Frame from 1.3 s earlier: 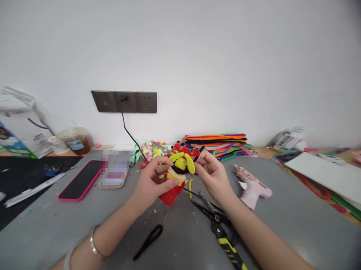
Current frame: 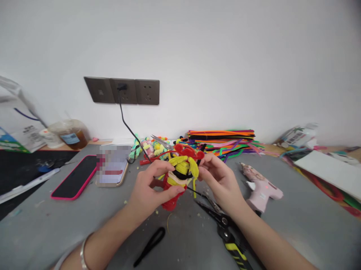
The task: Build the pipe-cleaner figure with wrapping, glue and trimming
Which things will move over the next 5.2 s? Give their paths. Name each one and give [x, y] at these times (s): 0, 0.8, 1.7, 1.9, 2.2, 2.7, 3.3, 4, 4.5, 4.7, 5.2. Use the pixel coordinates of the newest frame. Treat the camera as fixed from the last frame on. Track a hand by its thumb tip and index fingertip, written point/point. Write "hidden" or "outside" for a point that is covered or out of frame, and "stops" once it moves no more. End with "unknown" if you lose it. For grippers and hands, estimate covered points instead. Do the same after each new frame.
red and yellow pipe-cleaner figure: [180, 175] [200, 204] [178, 173] [178, 173] [179, 174] [179, 177] stops
left hand: [184, 187]/[173, 173] [173, 203]/[182, 219] [183, 185]/[173, 172] [183, 185]/[174, 172] [184, 186]/[174, 172] [185, 190]/[174, 174] [185, 192]/[174, 175] stops
right hand: [199, 166]/[199, 169] [234, 158]/[211, 166] [192, 172]/[200, 169] [194, 173]/[197, 176] [191, 174]/[190, 177] [195, 174]/[190, 178] stops

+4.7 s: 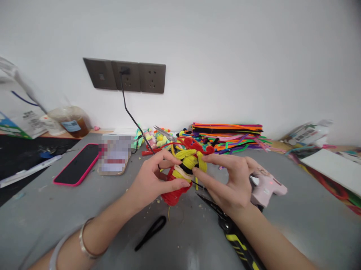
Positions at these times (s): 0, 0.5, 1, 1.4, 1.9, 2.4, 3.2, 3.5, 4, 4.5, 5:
right hand: [201, 167]/[193, 173] [201, 167]/[194, 171] [202, 166]/[194, 171] [202, 166]/[196, 170] [203, 167]/[199, 168] [201, 167]/[199, 170] [202, 164]/[199, 162] [202, 164]/[199, 164] [201, 165]/[195, 168] stops

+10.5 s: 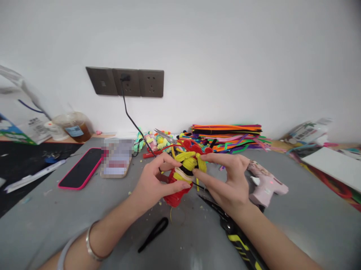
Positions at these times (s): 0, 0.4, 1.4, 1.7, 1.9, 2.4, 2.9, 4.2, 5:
red and yellow pipe-cleaner figure: [184, 173] [182, 168] [185, 171] [188, 177] [187, 175] [183, 173] [177, 172] [171, 167] [176, 169]
pink hot glue gun: [269, 183] [269, 183] [269, 183] [269, 183] [269, 183] [269, 183] [269, 183] [252, 145] [232, 176]
left hand: [192, 184]/[177, 170] [188, 178]/[175, 166] [187, 170]/[177, 161] [188, 174]/[187, 169] [185, 168]/[191, 174] [191, 171]/[193, 178] [181, 164]/[193, 173] [181, 163]/[185, 171] [188, 169]/[185, 179]
right hand: [201, 167]/[196, 170] [200, 165]/[192, 170] [214, 156]/[209, 154] [214, 157]/[208, 153] [212, 156]/[209, 155] [210, 150]/[210, 158] [247, 165]/[246, 171] [262, 172]/[245, 179] [233, 186]/[234, 208]

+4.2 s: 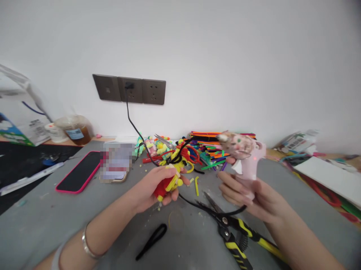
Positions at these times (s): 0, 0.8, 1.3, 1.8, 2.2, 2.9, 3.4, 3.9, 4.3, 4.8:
red and yellow pipe-cleaner figure: [171, 173] [176, 175] [176, 176] [176, 173] [179, 169] [179, 170] [176, 178] [177, 177] [177, 178] [177, 180]
pink hot glue gun: [247, 153] [229, 182] [228, 181] [228, 180] [234, 183] [232, 183] [225, 182] [228, 176] [233, 176] [233, 179]
left hand: [181, 169]/[184, 176] [188, 175]/[185, 185] [189, 177]/[183, 184] [189, 178]/[179, 174] [186, 182]/[182, 170] [189, 180]/[181, 172] [189, 176]/[186, 188] [188, 173]/[187, 187] [187, 173]/[188, 185] [187, 172]/[191, 188]
right hand: [256, 178]/[241, 185] [230, 191]/[231, 214] [228, 189]/[235, 215] [228, 189]/[235, 215] [232, 193]/[233, 215] [227, 191]/[233, 216] [217, 190]/[208, 196] [226, 185]/[216, 198] [231, 185]/[223, 203] [231, 189]/[231, 210]

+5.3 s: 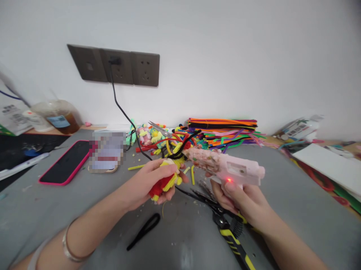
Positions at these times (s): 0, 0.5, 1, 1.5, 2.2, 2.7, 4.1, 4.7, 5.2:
red and yellow pipe-cleaner figure: [169, 170] [170, 170] [168, 168] [167, 168] [167, 166] [168, 165] [176, 164] [181, 178] [177, 156]
pink hot glue gun: [228, 168] [221, 175] [223, 170] [226, 166] [244, 171] [277, 157] [275, 181] stops
left hand: [183, 166]/[180, 180] [184, 168]/[179, 178] [182, 164]/[179, 177] [180, 163]/[180, 176] [177, 160]/[181, 173] [185, 168]/[180, 171] [191, 184]/[180, 168] [190, 182]/[177, 174] [177, 163]/[166, 147]
right hand: [222, 180]/[203, 179] [207, 186]/[210, 186] [213, 180]/[220, 196] [222, 176]/[232, 203] [233, 186]/[211, 176] [268, 150]/[253, 162] [201, 142]/[201, 144] [203, 157]/[200, 162] [207, 150]/[205, 155]

